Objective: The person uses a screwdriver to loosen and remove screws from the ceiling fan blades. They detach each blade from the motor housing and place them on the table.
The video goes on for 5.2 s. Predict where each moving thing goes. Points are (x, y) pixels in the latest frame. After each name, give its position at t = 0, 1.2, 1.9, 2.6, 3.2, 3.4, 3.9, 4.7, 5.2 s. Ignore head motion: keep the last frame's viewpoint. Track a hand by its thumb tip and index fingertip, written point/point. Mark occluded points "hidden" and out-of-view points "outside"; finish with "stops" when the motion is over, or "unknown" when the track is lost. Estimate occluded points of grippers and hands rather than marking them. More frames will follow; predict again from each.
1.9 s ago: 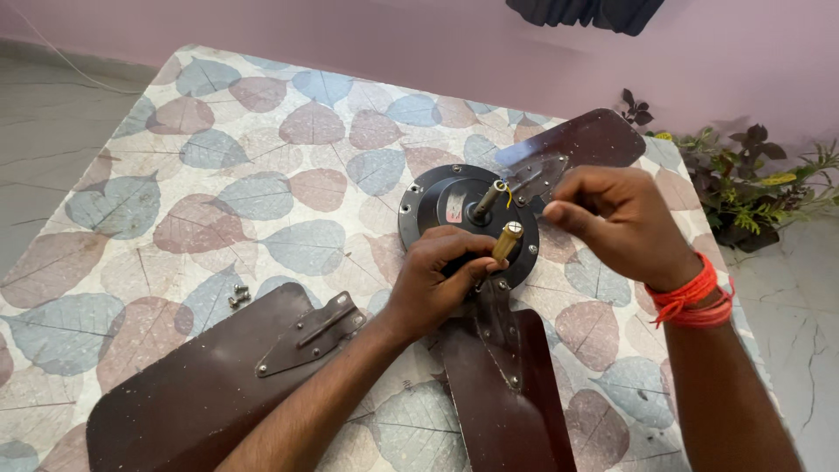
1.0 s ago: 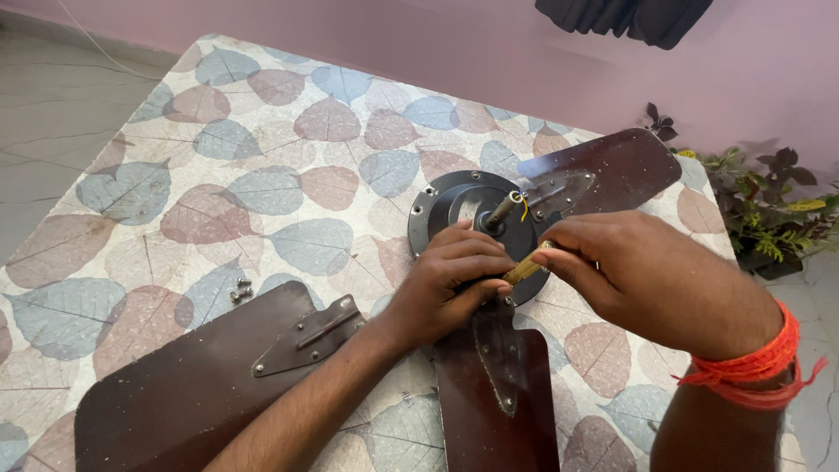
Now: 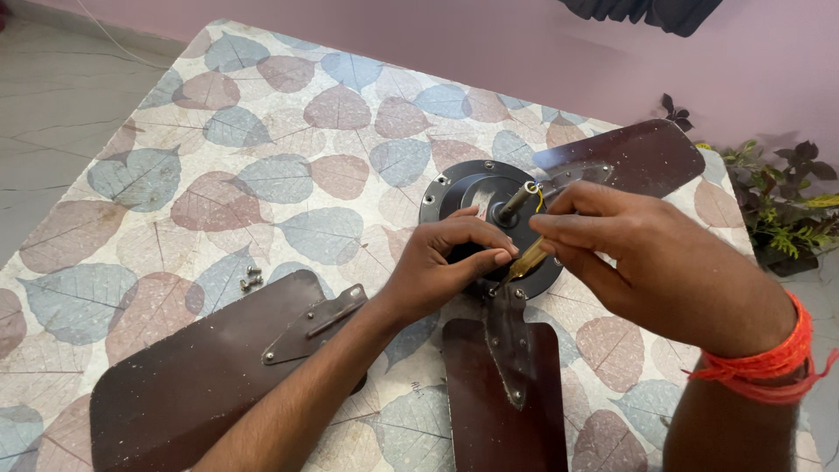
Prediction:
left hand: (504, 259)/(508, 258) (512, 278)/(519, 269) (510, 287)/(514, 275) (512, 289)/(510, 278) stops
right hand: (553, 259)/(525, 225) (544, 271)/(561, 258) (537, 267)/(554, 249) (543, 260)/(555, 248) (539, 267)/(565, 251) (544, 264)/(556, 247) (556, 262)/(548, 235) (547, 268)/(556, 250) (553, 266)/(555, 250)

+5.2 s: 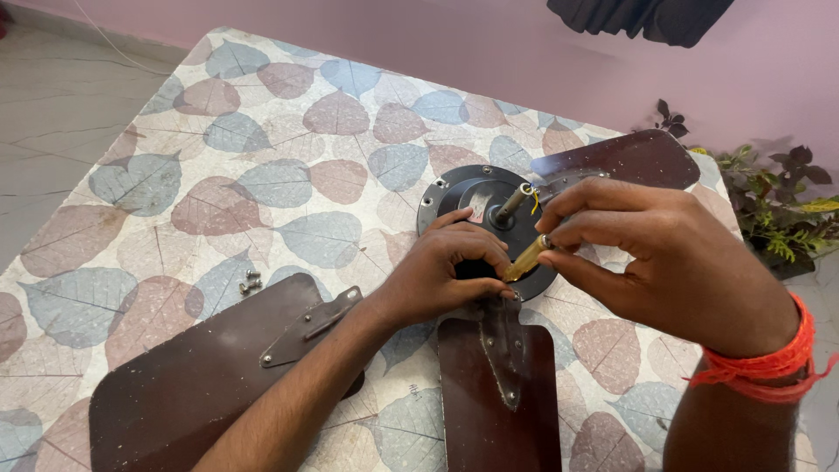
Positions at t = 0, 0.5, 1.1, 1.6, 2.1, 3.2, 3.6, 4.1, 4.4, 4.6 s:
right hand: (550, 267)/(552, 251) (541, 275)/(548, 253) (553, 263)/(546, 246) (552, 265)/(548, 249) (550, 268)/(550, 249) (545, 269)/(545, 253) (542, 266)/(550, 243) (539, 274)/(544, 249) (545, 270)/(545, 252) (537, 279)/(536, 249)

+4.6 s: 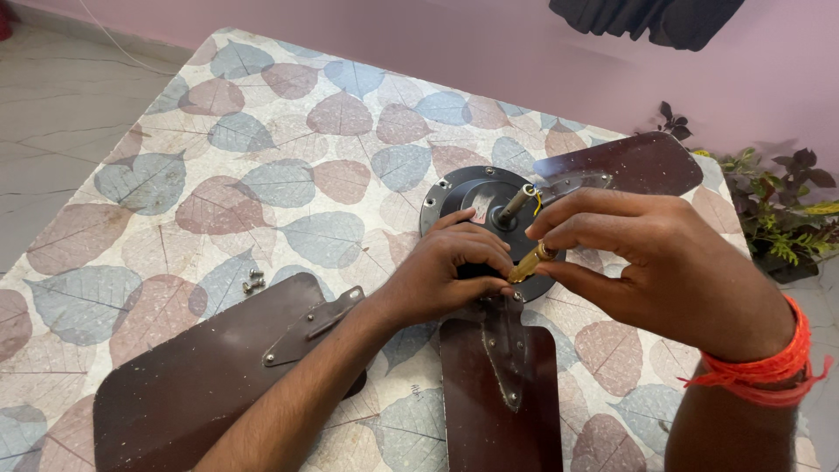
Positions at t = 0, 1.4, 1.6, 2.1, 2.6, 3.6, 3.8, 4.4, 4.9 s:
yellow-handled screwdriver: (526, 265) (551, 263) (552, 264) (552, 270) (567, 269) (563, 268) stops
small metal screw: hidden (494, 298) (497, 288) hidden hidden (304, 232) stops
left hand: (509, 296)/(511, 280) (498, 303)/(510, 293) (498, 290)/(505, 278) (428, 206)/(438, 206) (337, 202)/(347, 196) (484, 224)/(480, 206) (523, 261)/(526, 249) (566, 253)/(575, 246) (558, 268)/(565, 253)
right hand: (541, 280)/(540, 251) (573, 273)/(573, 245) (575, 273)/(575, 245) (572, 278)/(573, 249) (586, 271)/(590, 248) (583, 276)/(584, 249) (580, 281)/(581, 249) (579, 282)/(590, 258) (586, 280)/(590, 259)

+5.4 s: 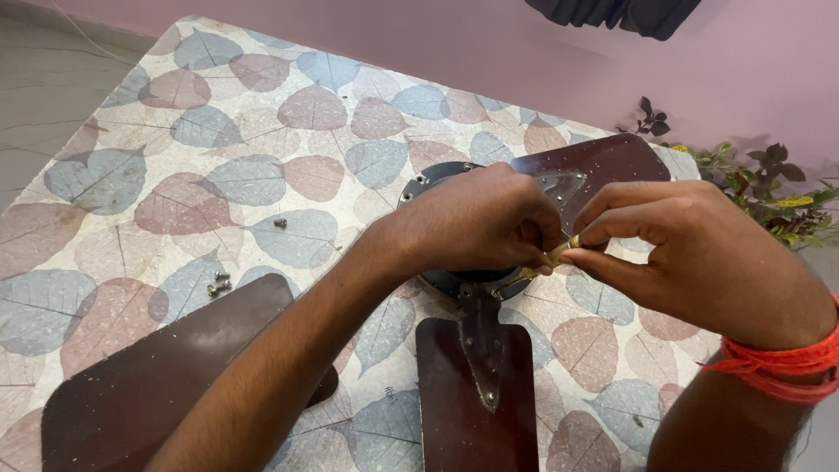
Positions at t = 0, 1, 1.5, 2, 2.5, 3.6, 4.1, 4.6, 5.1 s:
left hand: (545, 263)/(550, 250) (536, 274)/(542, 253) (540, 268)/(548, 251) (543, 265)/(547, 250) (541, 264)/(546, 250) (510, 295)/(533, 267) (520, 292)/(527, 278) (527, 295)/(528, 277) (511, 256)/(523, 243)
right hand: (565, 269)/(576, 246) (577, 276)/(568, 253) (574, 269)/(569, 245) (564, 263)/(566, 241) (563, 263)/(565, 241) (562, 275)/(571, 252) (560, 284)/(574, 266) (547, 272)/(588, 268) (553, 263)/(596, 288)

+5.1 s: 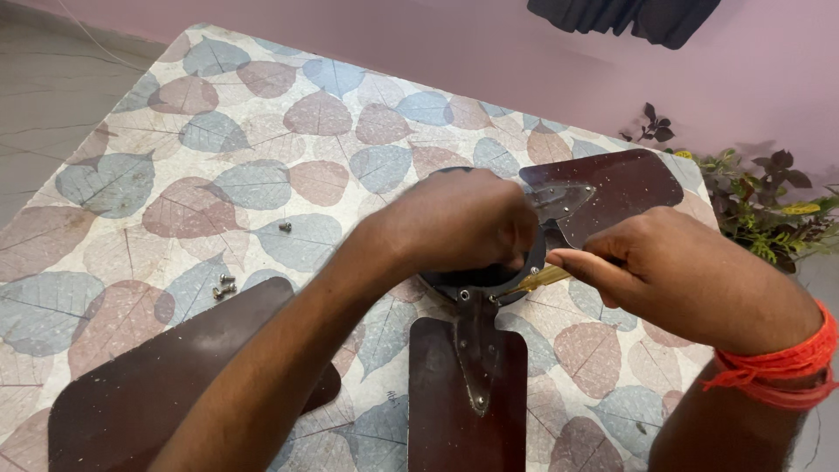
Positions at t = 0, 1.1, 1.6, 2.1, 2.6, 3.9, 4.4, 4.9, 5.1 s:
left hand: (513, 259)/(524, 247) (490, 290)/(483, 188) (487, 293)/(486, 187) (462, 305)/(488, 183) stops
right hand: (554, 267)/(597, 293) (555, 272)/(602, 291) (561, 274)/(598, 287) (556, 273)/(593, 290) (553, 276)/(590, 287) (554, 279)/(553, 259) (547, 289)/(555, 265) (550, 286)/(562, 272) (557, 289)/(560, 270)

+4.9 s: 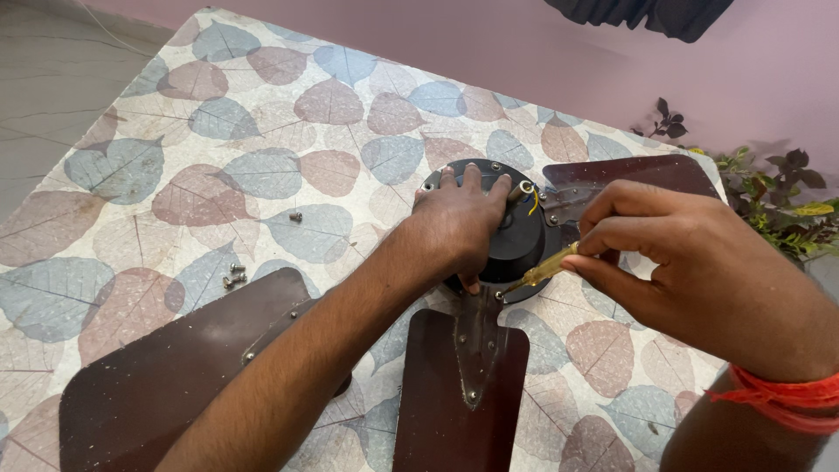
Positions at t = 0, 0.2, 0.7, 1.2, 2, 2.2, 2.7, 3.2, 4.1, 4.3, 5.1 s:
left hand: (475, 298)/(506, 177) (475, 298)/(504, 178) (476, 298)/(506, 177) (477, 296)/(505, 177) (479, 296)/(507, 178) (477, 297)/(505, 175) (525, 274)/(534, 232) (561, 273)/(584, 230) (565, 275)/(578, 251) (567, 273)/(591, 236) (573, 274)/(612, 193)
right hand: (570, 278)/(582, 264) (576, 281)/(580, 262) (573, 289)/(583, 270) (583, 293)/(590, 274) (579, 284)/(576, 268) (581, 286)/(579, 268) (579, 277)/(575, 256) (587, 278)/(579, 249) (578, 293)/(592, 274) (583, 291)/(584, 267) (566, 284)/(597, 277)

